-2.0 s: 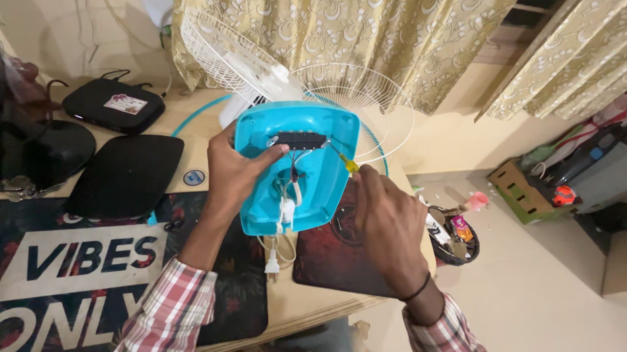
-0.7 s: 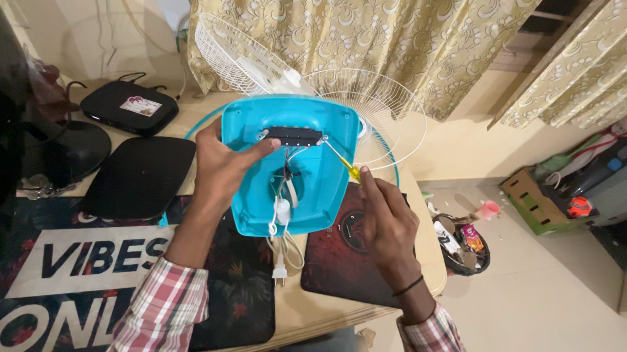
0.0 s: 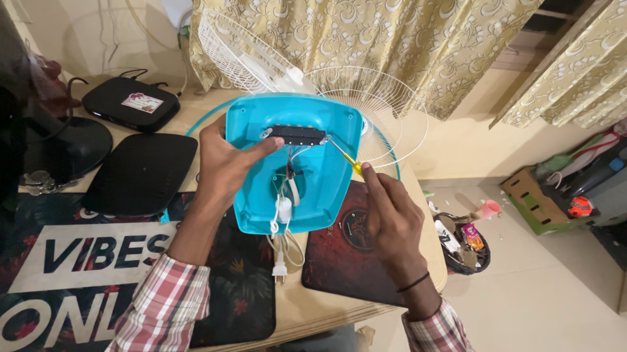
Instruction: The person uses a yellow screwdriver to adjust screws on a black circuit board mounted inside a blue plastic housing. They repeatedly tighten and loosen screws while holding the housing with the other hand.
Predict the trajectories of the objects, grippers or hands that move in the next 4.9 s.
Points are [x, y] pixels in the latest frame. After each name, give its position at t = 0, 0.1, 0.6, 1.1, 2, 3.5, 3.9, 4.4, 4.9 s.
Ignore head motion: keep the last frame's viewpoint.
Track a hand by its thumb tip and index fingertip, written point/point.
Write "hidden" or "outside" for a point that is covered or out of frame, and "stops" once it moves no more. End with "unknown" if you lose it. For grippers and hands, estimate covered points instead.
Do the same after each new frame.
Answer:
yellow screwdriver: [357, 167] [356, 167] [360, 164] [358, 170] [374, 173] [355, 159] [357, 168] stops
left hand: [280, 142]/[269, 117] [280, 142]/[268, 116] [284, 145]/[272, 120] [291, 152]/[281, 127] [274, 145]/[261, 119] [283, 151]/[273, 128] [281, 150]/[270, 128] [277, 147]/[263, 119] [277, 147]/[264, 120]
right hand: [370, 189]/[367, 165] [371, 190]/[365, 165] [384, 198]/[371, 163] [368, 185]/[368, 167] [382, 190]/[385, 169] [382, 187]/[364, 151] [369, 170]/[368, 179] [368, 185]/[372, 164] [365, 184]/[364, 161]

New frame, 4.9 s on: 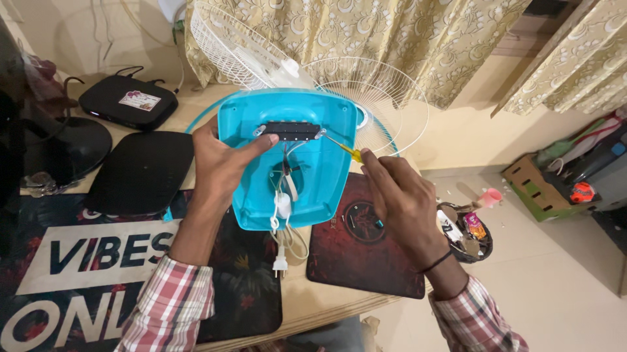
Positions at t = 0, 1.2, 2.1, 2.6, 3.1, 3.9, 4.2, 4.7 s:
right hand: [366, 174]/[364, 150] [376, 173]/[379, 154] [371, 178]/[370, 151] [376, 173]/[361, 144] [372, 148]/[373, 163] [382, 183]/[371, 154] [382, 182]/[368, 151] [364, 171]/[366, 162]

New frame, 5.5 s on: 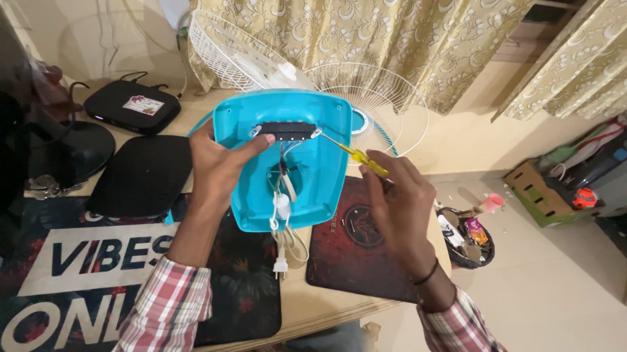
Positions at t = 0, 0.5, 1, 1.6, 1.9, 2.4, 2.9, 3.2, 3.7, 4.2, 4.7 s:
table fan with blue plastic base housing: [283, 158] [282, 157] [283, 158] [290, 165] [290, 162] [284, 158] [292, 164] [295, 167] [297, 171] [294, 170] [294, 163]
yellow screwdriver: [360, 157] [351, 154] [345, 149] [350, 155] [358, 156] [403, 197] [361, 186] [358, 192] [361, 197] stops
left hand: [271, 139]/[258, 116] [269, 138]/[257, 114] [273, 141]/[262, 119] [280, 148]/[271, 127] [281, 146]/[270, 125] [277, 141]/[264, 114] [285, 153]/[272, 129] [287, 156]/[273, 132] [291, 163]/[277, 141] [284, 158]/[271, 136] [281, 150]/[263, 123]
right hand: [366, 168]/[372, 155] [357, 167]/[360, 151] [355, 170]/[355, 149] [354, 155]/[359, 158] [368, 153]/[369, 161] [405, 206]/[412, 199] [371, 192]/[371, 188] [371, 196]/[373, 192] [410, 213]/[411, 207] [389, 222]/[390, 220] [385, 215]/[387, 213]

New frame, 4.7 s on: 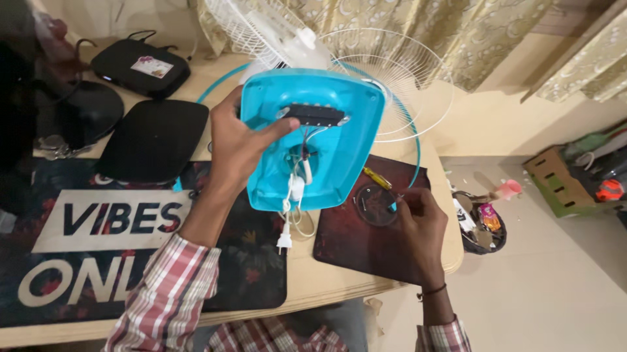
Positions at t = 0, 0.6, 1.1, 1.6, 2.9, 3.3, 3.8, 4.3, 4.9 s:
table fan with blue plastic base housing: [309, 138] [273, 111] [289, 128] [295, 129] [304, 129] [306, 131] [310, 139] [308, 142] [310, 144]
small metal screw: hidden hidden hidden hidden hidden hidden [340, 159] [286, 114] [287, 116]
left hand: [296, 123]/[278, 93] [253, 82]/[243, 59] [273, 109]/[256, 85] [282, 110]/[264, 86] [287, 106]/[271, 80] [289, 112]/[273, 84] [301, 123]/[278, 89] stops
right hand: [400, 199]/[402, 197] [361, 191]/[360, 186] [382, 213]/[382, 209] [388, 207]/[387, 201] [241, 190]/[242, 181] [253, 243]/[257, 237] [344, 172]/[344, 166] [295, 122]/[287, 109] [294, 123]/[291, 114]

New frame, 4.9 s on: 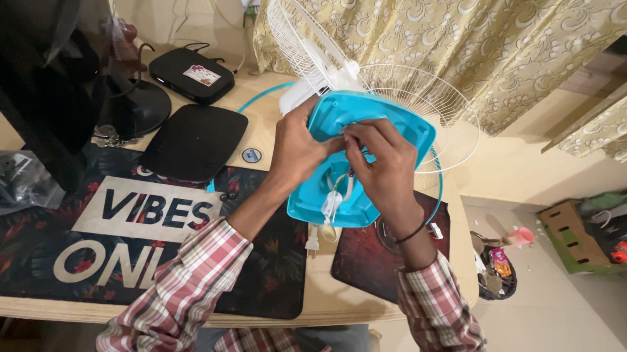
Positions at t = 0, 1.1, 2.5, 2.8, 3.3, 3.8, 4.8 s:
yellow screwdriver: hidden hidden hidden hidden [394, 200] [415, 189] [375, 171]
right hand: [348, 138]/[348, 129] [347, 139]/[347, 128] [336, 137]/[345, 134] [390, 142]/[403, 133] [409, 207]/[411, 198] [427, 197]/[428, 195] [389, 188]/[396, 172]

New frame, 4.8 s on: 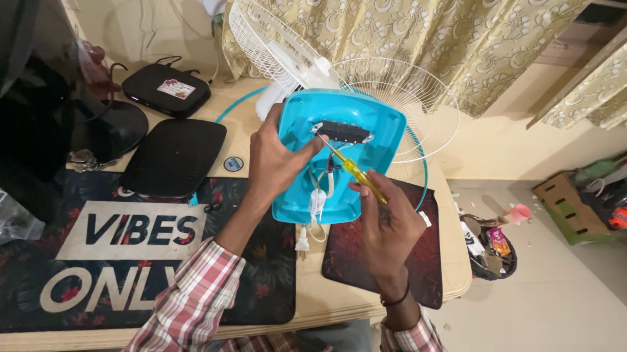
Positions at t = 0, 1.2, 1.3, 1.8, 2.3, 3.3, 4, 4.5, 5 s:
yellow screwdriver: [354, 170] [340, 160] [341, 159] [339, 158] [349, 160] [338, 165] [362, 160] [352, 158] [344, 160]
right hand: [366, 187]/[371, 171] [359, 196]/[349, 167] [362, 199]/[350, 169] [361, 193]/[354, 166] [362, 168]/[366, 177] [349, 188]/[354, 168] [379, 177]/[379, 156] [369, 175]/[366, 155] [352, 179]/[360, 172]

